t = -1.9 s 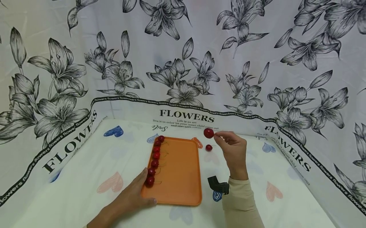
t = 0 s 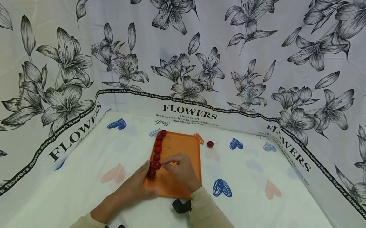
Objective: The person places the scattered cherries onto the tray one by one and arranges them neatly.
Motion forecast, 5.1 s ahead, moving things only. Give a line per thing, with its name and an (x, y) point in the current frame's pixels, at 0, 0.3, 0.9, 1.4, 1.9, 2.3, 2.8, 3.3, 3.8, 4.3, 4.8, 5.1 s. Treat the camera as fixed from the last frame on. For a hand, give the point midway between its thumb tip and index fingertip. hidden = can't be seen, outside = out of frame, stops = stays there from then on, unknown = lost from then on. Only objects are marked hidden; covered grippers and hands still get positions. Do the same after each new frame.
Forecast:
red cherry with stem: (156, 165) (154, 171) (151, 178) (150, 179) (150, 181) stops
right hand: (158, 165) (155, 170) (152, 176) (150, 178) (150, 178) (151, 176) (162, 160) (190, 128) (208, 115) (211, 126) (212, 140) (211, 143)

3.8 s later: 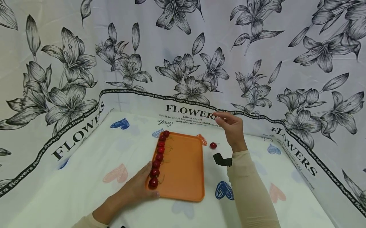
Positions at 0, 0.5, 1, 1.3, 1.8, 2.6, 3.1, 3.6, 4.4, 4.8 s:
red cherry with stem: (213, 146) (213, 146) (213, 146) (213, 146) (214, 145) (219, 137) (204, 137) (181, 144) (152, 174) (149, 186)
right hand: (212, 117) (214, 127) (215, 141) (214, 144) (215, 146) (220, 138) (206, 137) (184, 143) (155, 171) (152, 183)

